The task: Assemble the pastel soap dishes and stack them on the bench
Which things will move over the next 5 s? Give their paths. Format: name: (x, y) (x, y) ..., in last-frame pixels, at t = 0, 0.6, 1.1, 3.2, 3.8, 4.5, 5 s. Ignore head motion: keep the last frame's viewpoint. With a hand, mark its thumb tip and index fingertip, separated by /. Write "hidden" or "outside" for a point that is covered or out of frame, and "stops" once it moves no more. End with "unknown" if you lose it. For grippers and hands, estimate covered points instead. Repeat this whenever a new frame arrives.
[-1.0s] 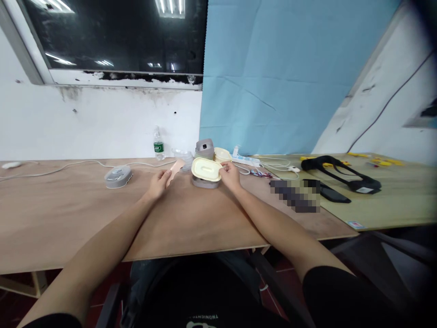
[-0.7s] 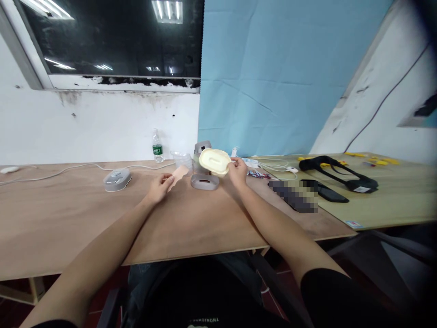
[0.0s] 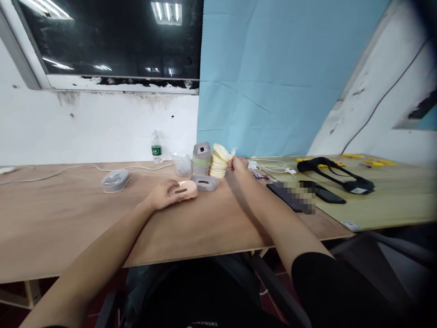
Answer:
pink slotted soap dish tray: (183, 190) (182, 191) (184, 188) (196, 179) stops
grey slotted soap dish tray: (115, 181) (115, 181) (115, 181) (131, 176) (178, 185) (182, 198) (182, 198)
clear soap dish lid: (115, 177) (115, 177) (115, 177) (130, 171) (177, 180) (182, 190) (150, 179)
cream soap dish base: (116, 190) (116, 190) (116, 190) (133, 180) (177, 191) (182, 207) (182, 208)
grey slotted soap dish tray: (206, 183) (206, 183) hidden (193, 187) hidden hidden (196, 185)
left hand: (183, 196)/(180, 185) (184, 196)/(181, 185) (183, 194)/(181, 183) (135, 177)/(120, 173) (170, 185)/(169, 175) (176, 190)/(179, 183) (146, 173)/(145, 185)

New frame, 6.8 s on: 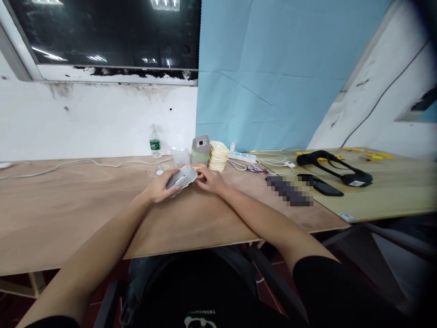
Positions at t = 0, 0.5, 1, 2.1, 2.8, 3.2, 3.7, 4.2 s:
grey slotted soap dish tray: (182, 179) (183, 181) (170, 167) (179, 176) stops
cream soap dish base: (184, 186) (186, 186) (193, 163) (223, 148) stops
left hand: (180, 188)/(180, 170) (179, 188)/(181, 173) (167, 171)/(166, 163) (176, 185)/(175, 171) (176, 186)/(176, 172) (176, 184)/(176, 172) (178, 186)/(177, 171) (178, 187)/(176, 173)
right hand: (196, 180)/(195, 173) (199, 175)/(197, 176) (209, 165)/(209, 167) (236, 151)/(240, 152) (226, 155)/(231, 150) (231, 154)/(235, 151) (208, 165)/(207, 157) (195, 181)/(191, 171)

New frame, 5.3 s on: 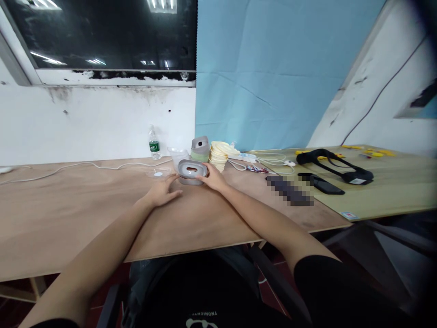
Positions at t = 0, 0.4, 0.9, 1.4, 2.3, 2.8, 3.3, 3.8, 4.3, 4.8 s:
grey slotted soap dish tray: (192, 169) (192, 170) (192, 169) (176, 174) (180, 172) (180, 172) (184, 170) (188, 169) (190, 168) (183, 174)
cream soap dish base: (222, 148) (222, 148) (222, 148) (222, 148) (224, 148) (232, 139) (190, 168) (187, 199) (184, 202) (184, 202)
grey slotted soap dish tray: (191, 180) (191, 181) (191, 180) (178, 185) (183, 183) (183, 183) (185, 182) stops
left hand: (181, 193)/(179, 175) (184, 197)/(183, 176) (176, 189)/(171, 178) (166, 183)/(155, 174) (174, 186)/(164, 180) (186, 197)/(184, 190) (177, 186)/(179, 179) (179, 192)/(179, 189) (177, 188)/(176, 182) (178, 183)/(170, 162)
right hand: (197, 177)/(201, 164) (197, 179)/(201, 162) (198, 180)/(201, 163) (191, 190)/(191, 167) (229, 162)/(235, 150) (232, 155)/(239, 149) (206, 165)/(205, 168) (194, 182)/(199, 181) (200, 174)/(199, 173) (194, 183)/(194, 173)

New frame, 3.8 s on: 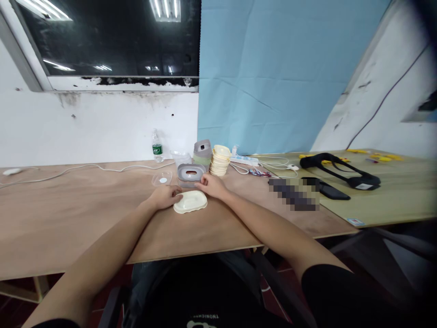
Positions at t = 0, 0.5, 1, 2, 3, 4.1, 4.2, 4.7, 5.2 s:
grey slotted soap dish tray: (190, 172) (193, 171) (185, 177) (188, 188) (186, 199) stops
clear soap dish lid: (163, 179) (163, 179) (163, 179) (163, 179) (163, 178) (187, 180) (187, 180) (186, 185) (186, 190)
left hand: (181, 194)/(181, 192) (180, 190)/(178, 185) (180, 186)/(173, 165) (177, 183)/(176, 184) (174, 183)/(169, 188) (175, 174)/(174, 171) (176, 175)/(175, 172) (175, 179)/(178, 180) (174, 183)/(178, 185)
right hand: (197, 185)/(201, 184) (203, 177)/(201, 176) (196, 185)/(197, 176) (201, 177)/(197, 176) (196, 186)/(192, 182) (198, 176)/(197, 175) (197, 176)/(197, 175) (196, 179)/(193, 178) (195, 184)/(192, 181)

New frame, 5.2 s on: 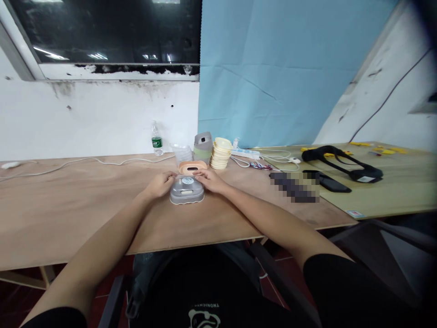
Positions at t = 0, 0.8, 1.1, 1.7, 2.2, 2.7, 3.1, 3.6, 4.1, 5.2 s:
cream soap dish base: (223, 144) (223, 144) (223, 144) (223, 144) (223, 144) (223, 144) (223, 144) (223, 144) (224, 143) (231, 137)
grey slotted soap dish tray: (186, 192) (186, 192) (186, 192) (186, 192) (187, 192) (183, 191) (186, 190) (159, 175) (141, 171) (132, 173)
clear soap dish lid: (186, 183) (187, 186) (187, 185) (187, 186) (187, 186) (183, 184) (186, 184) (160, 172) (142, 167) (133, 169)
cream soap dish base: (186, 201) (186, 201) (186, 201) (186, 201) (187, 201) (183, 200) (187, 198) (162, 181) hidden hidden
left hand: (174, 176)/(178, 178) (176, 180)/(179, 183) (175, 181)/(179, 184) (175, 181)/(179, 184) (177, 179)/(176, 187) (174, 174)/(173, 174) (188, 188)/(189, 182) (165, 176)/(161, 170) (147, 172)/(140, 167) (149, 172)/(140, 167)
right hand: (195, 177)/(193, 174) (194, 181)/(192, 179) (194, 182)/(192, 179) (193, 182)/(192, 179) (193, 183)/(197, 184) (190, 182)/(197, 185) (199, 171)/(200, 173) (231, 157)/(232, 152) (226, 159)/(228, 146) (231, 155)/(231, 153)

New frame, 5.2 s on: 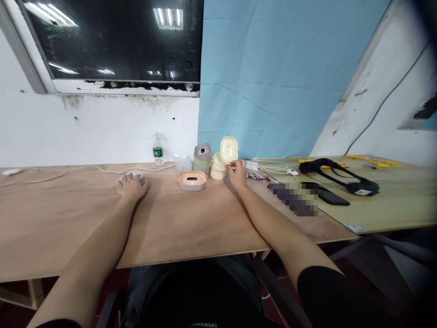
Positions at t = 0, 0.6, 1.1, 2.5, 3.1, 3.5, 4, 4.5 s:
cream soap dish base: (229, 149) (231, 151) (195, 167) (186, 209) stops
pink slotted soap dish tray: (192, 179) (192, 179) (192, 179) (192, 178) (185, 178) (187, 198) (188, 206) (187, 207)
left hand: (149, 181)/(140, 176) (149, 182)/(141, 176) (170, 182)/(163, 163) (180, 194)/(179, 183) (175, 181)/(171, 173) (177, 188)/(167, 198) (179, 197)/(168, 206) (179, 196)/(168, 203)
right hand: (230, 166)/(229, 164) (234, 166)/(236, 166) (205, 175)/(209, 173) (202, 182)/(198, 182) (196, 185)/(198, 177) (197, 185)/(196, 188) (195, 196)/(198, 198) (194, 199)/(195, 198)

